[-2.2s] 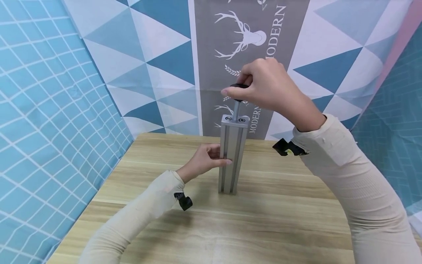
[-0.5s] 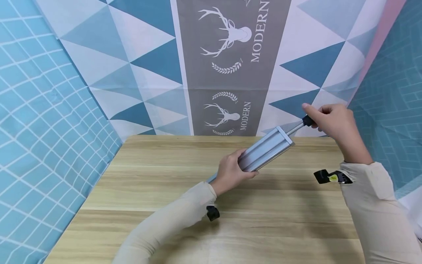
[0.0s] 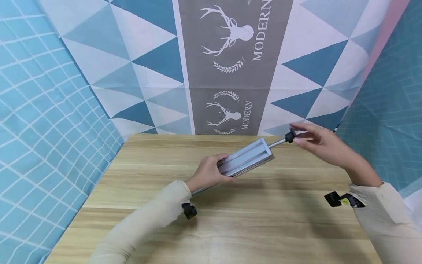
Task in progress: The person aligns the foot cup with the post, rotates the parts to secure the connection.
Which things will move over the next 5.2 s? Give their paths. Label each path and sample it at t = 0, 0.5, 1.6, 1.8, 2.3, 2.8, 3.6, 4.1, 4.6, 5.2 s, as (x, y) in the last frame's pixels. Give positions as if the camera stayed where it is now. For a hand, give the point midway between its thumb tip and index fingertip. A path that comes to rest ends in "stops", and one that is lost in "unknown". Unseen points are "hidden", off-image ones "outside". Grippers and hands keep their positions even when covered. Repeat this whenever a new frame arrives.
silver aluminum post: (237, 164) (222, 165) stops
black foot cup with threaded rod: (286, 139) (272, 146) (267, 142) (265, 140) (264, 140) (266, 141) (267, 143) stops
left hand: (230, 168) (214, 170) (218, 166) stops
right hand: (291, 133) (276, 143) (271, 143) (273, 141) (269, 140) (269, 139) (268, 142) (267, 143) (267, 145) (264, 144)

